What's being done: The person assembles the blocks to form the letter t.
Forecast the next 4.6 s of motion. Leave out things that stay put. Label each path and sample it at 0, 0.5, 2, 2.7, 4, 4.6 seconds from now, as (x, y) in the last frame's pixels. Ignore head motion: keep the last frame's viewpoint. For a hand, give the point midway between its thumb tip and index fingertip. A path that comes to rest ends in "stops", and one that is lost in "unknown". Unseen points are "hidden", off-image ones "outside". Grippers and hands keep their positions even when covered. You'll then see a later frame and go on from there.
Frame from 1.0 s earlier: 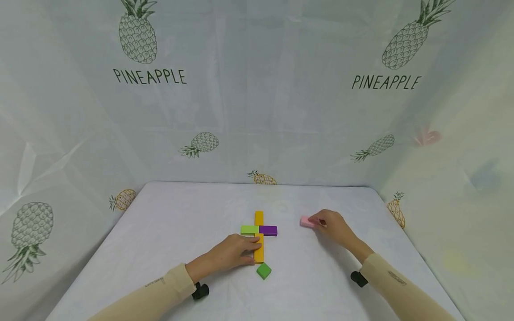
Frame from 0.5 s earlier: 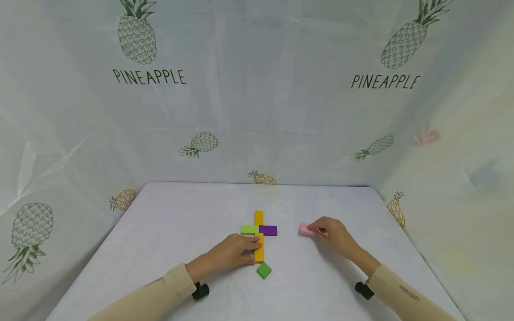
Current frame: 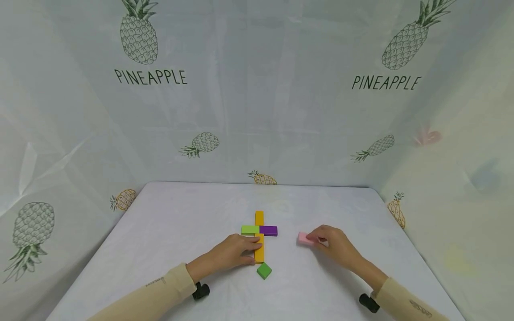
pink rectangular block: (307, 240) (304, 249) (290, 271) (286, 274) (282, 277) (281, 277)
right hand: (313, 245) (310, 255) (296, 279) (291, 282) (287, 286) (286, 286)

